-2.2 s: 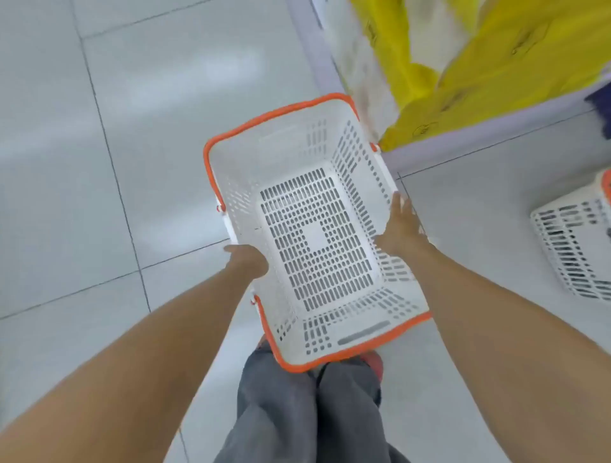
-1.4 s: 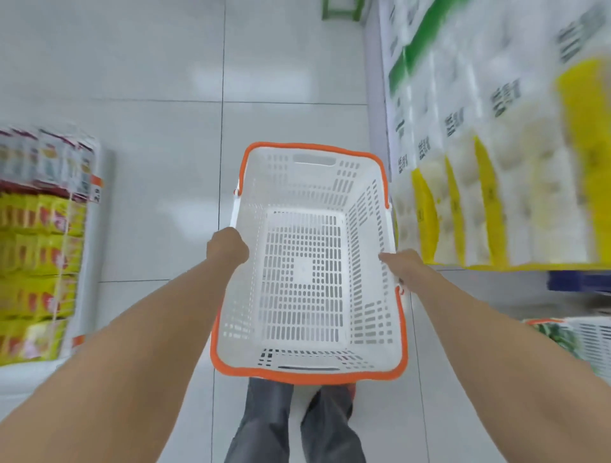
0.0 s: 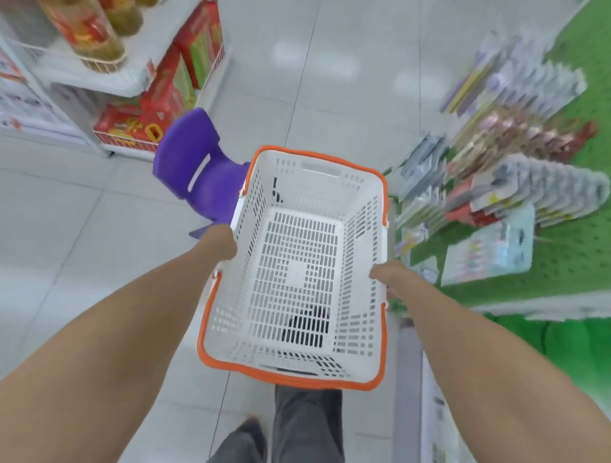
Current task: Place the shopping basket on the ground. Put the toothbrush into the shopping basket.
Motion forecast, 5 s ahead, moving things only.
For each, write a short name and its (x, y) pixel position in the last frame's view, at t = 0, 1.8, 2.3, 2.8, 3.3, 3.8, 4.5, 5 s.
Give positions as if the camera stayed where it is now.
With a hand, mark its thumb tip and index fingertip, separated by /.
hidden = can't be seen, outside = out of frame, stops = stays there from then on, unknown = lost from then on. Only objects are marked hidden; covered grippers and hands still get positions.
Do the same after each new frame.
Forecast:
white shopping basket with orange handles: (298, 270) (302, 134) (318, 109) stops
right hand: (371, 275)/(381, 273) (316, 112)/(312, 102) (348, 104)/(343, 103) (389, 138)/(387, 137) (391, 180)/(391, 177) (402, 155)/(402, 153) (474, 75)/(498, 67) (494, 60)/(496, 58)

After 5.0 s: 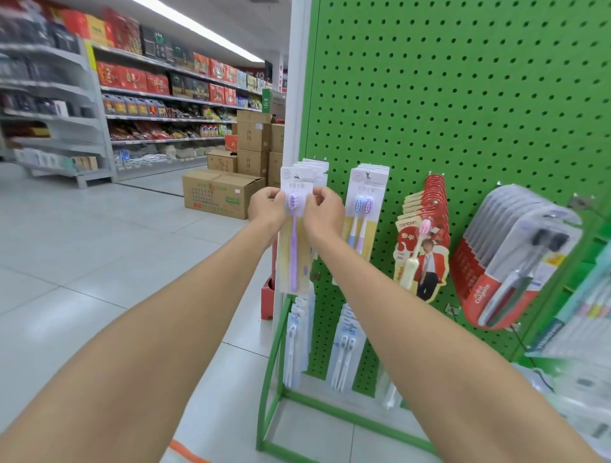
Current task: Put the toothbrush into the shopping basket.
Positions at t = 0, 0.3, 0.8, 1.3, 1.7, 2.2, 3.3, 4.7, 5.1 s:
purple toothbrush pack: (294, 231) (298, 236) (281, 268) (309, 369) (307, 372) (291, 379) (328, 410) (322, 392) (293, 389)
left hand: (279, 195)/(286, 197) (271, 202)/(279, 210) (262, 237)/(271, 236) (305, 320)/(312, 324) (290, 321)/(294, 323) (270, 317)/(290, 333) (324, 369)/(329, 340) (318, 377)/(314, 378) (289, 375)/(289, 371)
right hand: (313, 196)/(307, 196) (305, 195)/(297, 195) (293, 234)/(284, 233) (321, 316)/(319, 338) (304, 375)/(300, 389) (293, 430)/(289, 403) (336, 347)/(327, 342) (358, 332)/(341, 336) (324, 372)/(321, 363)

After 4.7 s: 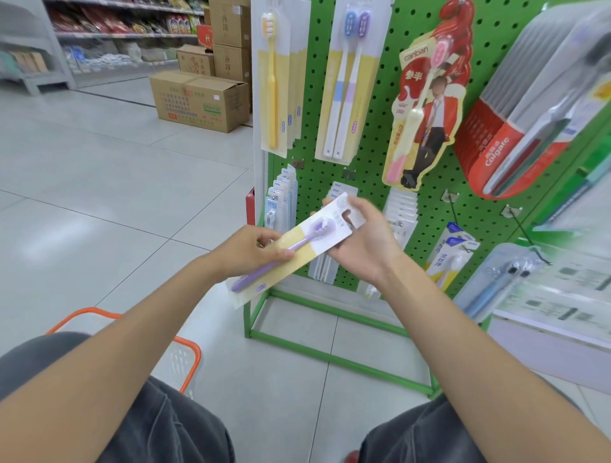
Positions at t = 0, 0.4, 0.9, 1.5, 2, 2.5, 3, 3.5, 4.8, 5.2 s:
purple toothbrush pack: (294, 250) (260, 254) (119, 339) outside outside stops
yellow toothbrush pack: (272, 78) (272, 78) (272, 78) (272, 78) (272, 78) (272, 78) (276, 101) (269, 133) (291, 235) (285, 236)
left hand: (295, 252)/(292, 255) (265, 255)/(265, 251) (148, 335)/(119, 347) outside (181, 296)/(182, 299) (266, 116)/(270, 117) (260, 49)/(264, 50) (234, 90)/(244, 96) (276, 203)/(277, 203) (265, 203)/(274, 204)
right hand: (343, 201)/(322, 207) (304, 250)/(301, 242) (184, 299)/(181, 295) (137, 404)/(140, 391) (192, 278)/(183, 277) (287, 114)/(293, 90) (289, 55)/(279, 51) (276, 83)/(262, 92) (293, 242)/(282, 257) (280, 302)/(278, 294)

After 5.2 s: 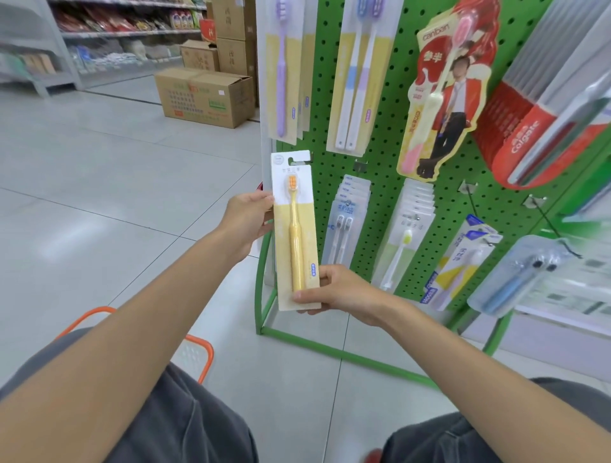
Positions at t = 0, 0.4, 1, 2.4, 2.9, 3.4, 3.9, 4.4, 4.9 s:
yellow toothbrush pack: (295, 232) (294, 230) (306, 245) (306, 256) (290, 240) (250, 252) (112, 338) outside outside
left hand: (274, 199)/(284, 200) (304, 196)/(300, 192) (307, 226)/(318, 202) (329, 265)/(327, 214) (301, 268)/(301, 223) (258, 275)/(260, 236) (139, 353)/(133, 320) outside (131, 404)/(132, 405)
right hand: (293, 301)/(291, 292) (298, 292)/(300, 226) (311, 252)/(312, 220) (340, 225)/(341, 215) (354, 238)/(342, 218) (316, 240)/(307, 224) (178, 298)/(170, 293) (144, 406)/(140, 406) (156, 354)/(152, 362)

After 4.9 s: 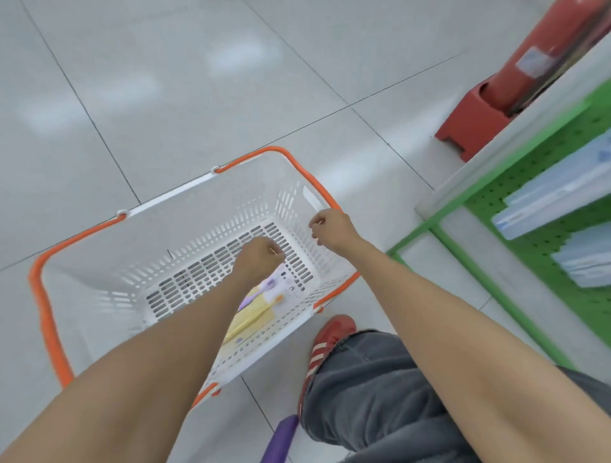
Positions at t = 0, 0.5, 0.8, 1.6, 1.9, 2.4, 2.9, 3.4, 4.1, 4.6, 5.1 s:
left hand: (282, 257)/(282, 258) outside outside outside outside outside outside outside outside unknown
right hand: (319, 227)/(311, 232) outside outside unknown

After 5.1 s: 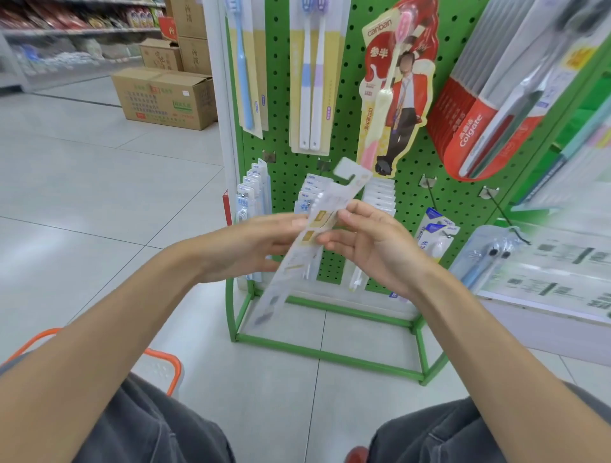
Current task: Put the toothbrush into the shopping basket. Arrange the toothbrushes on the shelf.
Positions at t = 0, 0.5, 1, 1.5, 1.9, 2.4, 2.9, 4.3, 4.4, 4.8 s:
purple toothbrush pack: (305, 243) (291, 242) (233, 235) (51, 351) outside outside outside hidden hidden hidden
blue toothbrush pack: (244, 65) (244, 65) (244, 65) (244, 65) (244, 65) (244, 65) (244, 65) (236, 87) (227, 104) (248, 203)
left hand: (319, 229)/(333, 227) (305, 247)/(310, 219) (249, 237)/(253, 208) (93, 345)/(103, 325) outside (109, 419)/(108, 421) (213, 219)/(215, 223) (205, 48)/(217, 59) (202, 72)/(211, 78) (241, 169)/(245, 181)
right hand: (336, 215)/(327, 215) (362, 210)/(354, 213) (324, 225)/(315, 222) (169, 289)/(166, 296) (119, 407)/(125, 404) (122, 356)/(113, 364) (223, 191)/(213, 198) (248, 38)/(229, 43) (243, 67)/(229, 74) (253, 164)/(253, 173)

